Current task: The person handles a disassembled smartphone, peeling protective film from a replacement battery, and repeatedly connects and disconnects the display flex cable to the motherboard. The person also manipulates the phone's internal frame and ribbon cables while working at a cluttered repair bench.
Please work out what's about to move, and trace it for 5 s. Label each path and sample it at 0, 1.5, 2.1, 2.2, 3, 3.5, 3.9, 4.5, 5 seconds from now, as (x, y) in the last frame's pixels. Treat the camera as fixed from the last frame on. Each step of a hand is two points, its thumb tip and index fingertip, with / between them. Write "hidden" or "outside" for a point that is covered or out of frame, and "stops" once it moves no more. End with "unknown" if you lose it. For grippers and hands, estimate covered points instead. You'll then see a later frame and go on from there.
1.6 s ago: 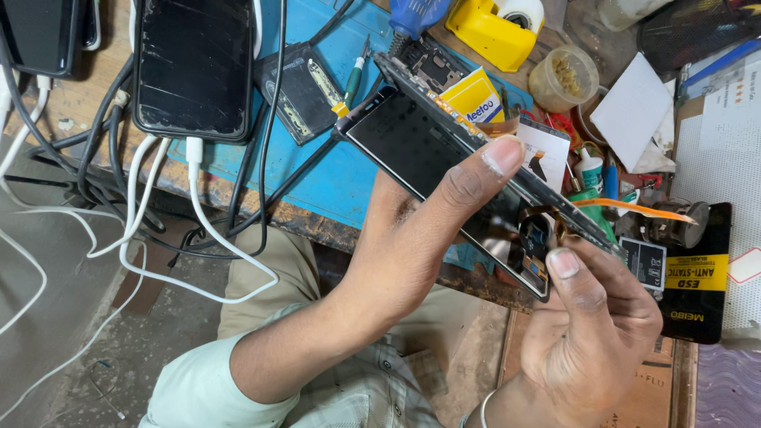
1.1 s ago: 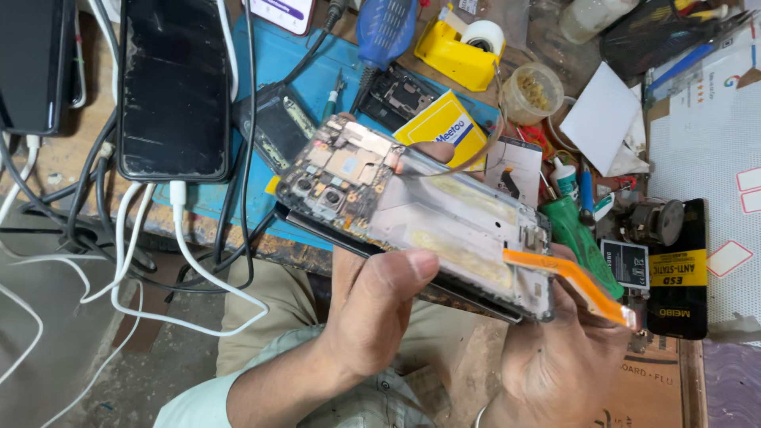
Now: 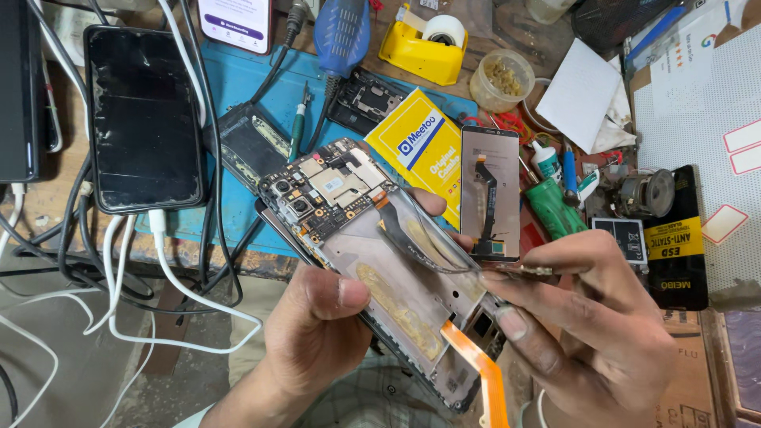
disassembled smartphone with display and flex cables: (383, 267) (440, 279) (441, 273) (433, 258) (427, 239) (424, 238) (421, 242) (430, 256) (431, 274)
left hand: (360, 286)/(432, 204) (385, 256)/(473, 204) (393, 236)/(463, 197) (393, 242)/(460, 193) (384, 254)/(404, 146) (329, 240)/(374, 134) (321, 245)/(355, 154) (349, 226)/(390, 130) (350, 219)/(414, 154)
right hand: (506, 315)/(512, 270) (547, 328)/(546, 302) (555, 317)/(544, 295) (549, 306)/(549, 267) (502, 350)/(553, 246) (501, 351)/(543, 239) (516, 345)/(554, 242) (602, 315)/(541, 255) (559, 335)/(544, 291)

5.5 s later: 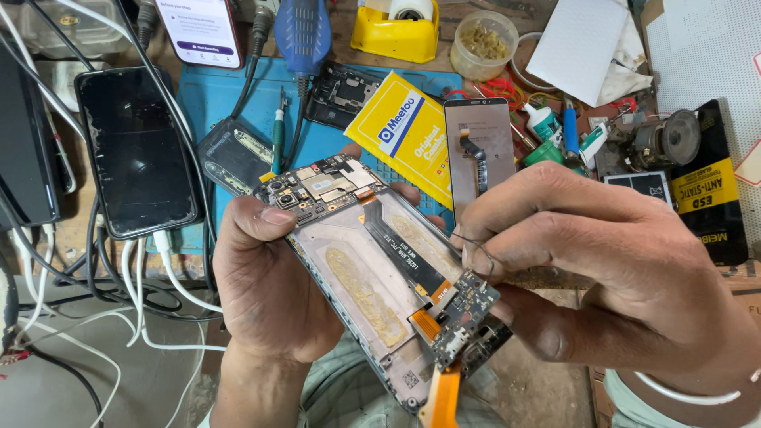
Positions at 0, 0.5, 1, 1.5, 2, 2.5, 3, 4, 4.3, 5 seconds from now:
disassembled smartphone with display and flex cables: (375, 271) (369, 263) (338, 240) (327, 230) (320, 227) (313, 221) (305, 218) (342, 232) (378, 240) (363, 242)
left hand: (279, 208)/(377, 171) (279, 197)/(378, 173) (244, 228)/(303, 130) (224, 237)/(259, 105) (245, 218)/(287, 111) (254, 211)/(278, 110) (256, 215)/(261, 102) (314, 235)/(326, 137) (362, 219)/(376, 170) (261, 224)/(312, 155)
right hand: (506, 290)/(489, 262) (479, 283)/(479, 265) (457, 333)/(524, 175) (417, 341)/(567, 168) (411, 338)/(543, 176) (402, 337)/(535, 207) (481, 286)/(460, 193) (381, 319)/(465, 195) (411, 318)/(426, 228) (404, 344)/(395, 257)

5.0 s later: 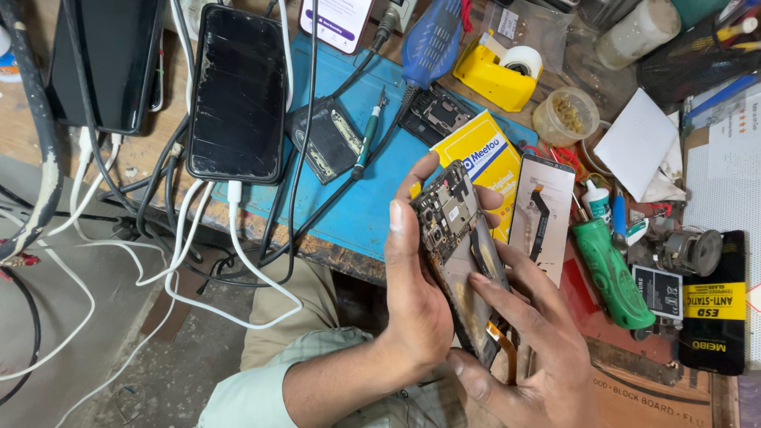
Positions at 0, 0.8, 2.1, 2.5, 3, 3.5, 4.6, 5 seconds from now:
disassembled smartphone with display and flex cables: (464, 256) (526, 262) (497, 285) (503, 282) (473, 266) (454, 277) (457, 268) (464, 269)
left hand: (391, 210)/(438, 161) (479, 238)/(488, 190) (427, 219)/(440, 194) (422, 217)/(441, 189) (429, 206)/(442, 174) (418, 202)/(460, 166) (413, 200)/(515, 219) (425, 195)/(519, 226)
right hand: (460, 362)/(481, 279) (580, 321)/(576, 287) (560, 409)/(603, 381) (558, 398)/(650, 374) (524, 377)/(560, 348) (494, 388)/(522, 367) (478, 366)/(482, 342) (473, 369)/(486, 339)

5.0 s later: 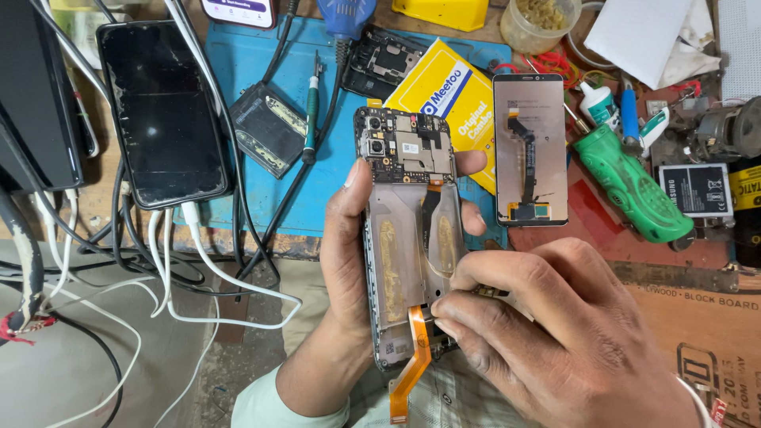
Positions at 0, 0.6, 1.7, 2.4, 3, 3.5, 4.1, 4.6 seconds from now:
disassembled smartphone with display and flex cables: (410, 232) (397, 231) (412, 239) (404, 237) (379, 243) (375, 239) (385, 234) (375, 235)
left hand: (344, 162)/(464, 166) (327, 152)/(445, 144) (336, 165)/(497, 160) (309, 162)/(460, 139) (277, 187)/(392, 131) (276, 174)/(441, 131) (279, 170)/(441, 136) (277, 180)/(413, 123)
right hand: (449, 334)/(450, 302) (445, 319)/(447, 298) (429, 351)/(459, 355) (446, 365)/(453, 387) (502, 350)/(525, 315) (445, 369)/(469, 371) (473, 365)/(486, 379) (499, 347)/(508, 356)

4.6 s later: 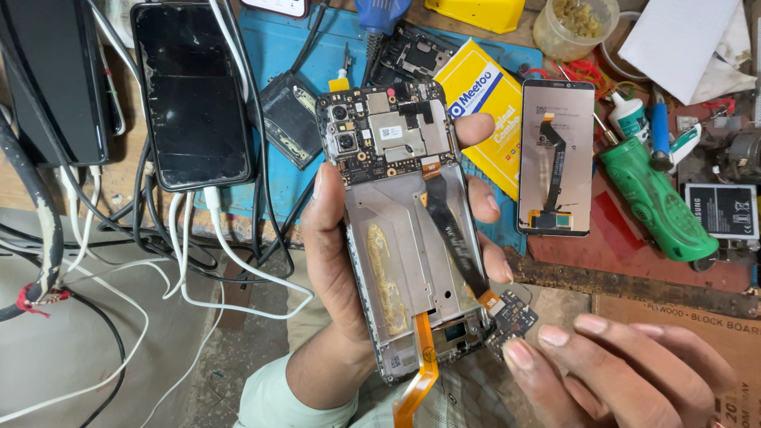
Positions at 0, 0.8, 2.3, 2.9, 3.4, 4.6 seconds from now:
disassembled smartphone with display and flex cables: (404, 228) (409, 225) (416, 221) (471, 187) (461, 191) (460, 186)
left hand: (315, 164)/(456, 118) (315, 163)/(464, 132) (325, 172)/(466, 133) (440, 214)/(445, 156) (485, 317)/(447, 177) (484, 310)/(441, 175)
right hand: (517, 352)/(528, 361) (458, 351)/(472, 366) (482, 370)/(493, 368) (491, 318)/(486, 326) (498, 327)/(526, 337) (537, 316)/(566, 237)

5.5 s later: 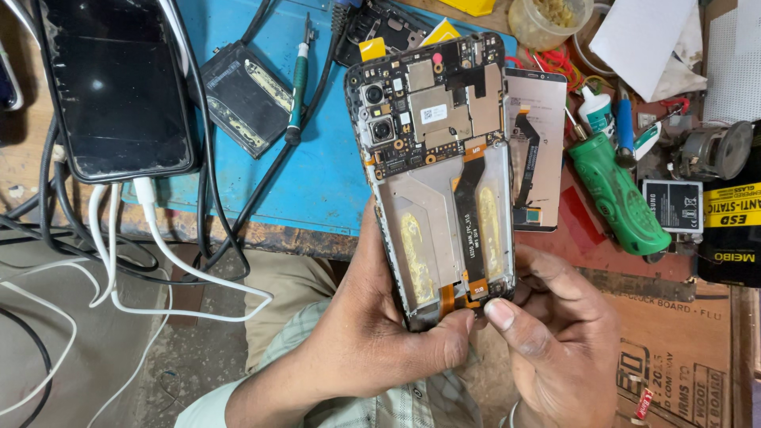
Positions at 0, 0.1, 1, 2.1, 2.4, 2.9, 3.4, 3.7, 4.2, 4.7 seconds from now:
disassembled smartphone with display and flex cables: (438, 184) (434, 184) (447, 182) (452, 192) (449, 190) (426, 186) (447, 197) (462, 204) (432, 196) (448, 224)
left hand: (464, 322)/(407, 174) (464, 322)/(405, 175) (469, 324)/(421, 184) (470, 330)/(429, 199) (472, 330)/(428, 200) (466, 327)/(409, 200) (467, 333)/(430, 209) (475, 336)/(433, 217) (464, 329)/(407, 207) (474, 337)/(425, 219)
right hand: (501, 308)/(506, 252) (499, 306)/(507, 250) (505, 300)/(509, 258) (504, 316)/(517, 274) (505, 313)/(518, 272) (510, 334)/(523, 306) (509, 322)/(523, 309) (516, 321)/(528, 311) (511, 335)/(521, 312) (507, 325)/(523, 317)

